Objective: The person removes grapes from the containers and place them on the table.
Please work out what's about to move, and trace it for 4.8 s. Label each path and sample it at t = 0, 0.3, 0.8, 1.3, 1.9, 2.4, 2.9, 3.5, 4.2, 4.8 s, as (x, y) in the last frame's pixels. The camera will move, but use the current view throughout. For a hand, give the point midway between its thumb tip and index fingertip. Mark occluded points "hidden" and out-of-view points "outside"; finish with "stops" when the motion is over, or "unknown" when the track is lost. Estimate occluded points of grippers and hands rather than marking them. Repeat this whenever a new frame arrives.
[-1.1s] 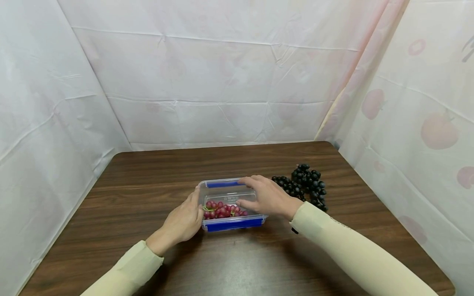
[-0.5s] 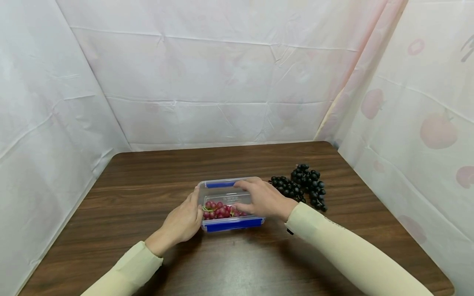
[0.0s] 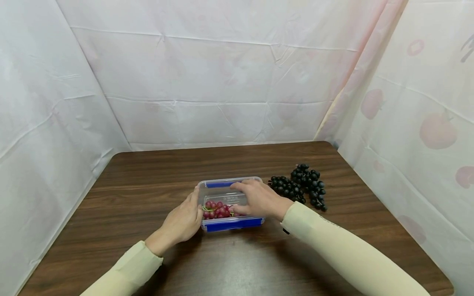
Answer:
right hand: (228, 200) (227, 201) (225, 202) (223, 203) (220, 205) (218, 208) (219, 212) (221, 212) (222, 210) (222, 204)

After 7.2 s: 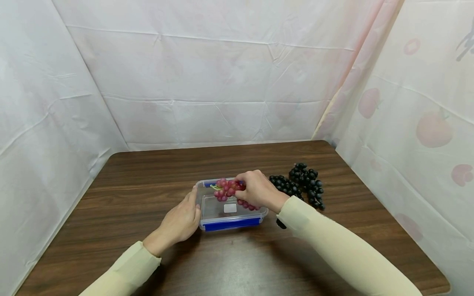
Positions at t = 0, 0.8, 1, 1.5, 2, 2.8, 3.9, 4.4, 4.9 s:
bunch of red grapes: (235, 191) (239, 189) (241, 187) (245, 185) (247, 185) (254, 184) (263, 183) (267, 182) (271, 182)
right hand: (231, 191) (237, 188) (239, 187) (243, 185) (247, 185) (253, 184) (264, 182) (268, 182) (270, 182)

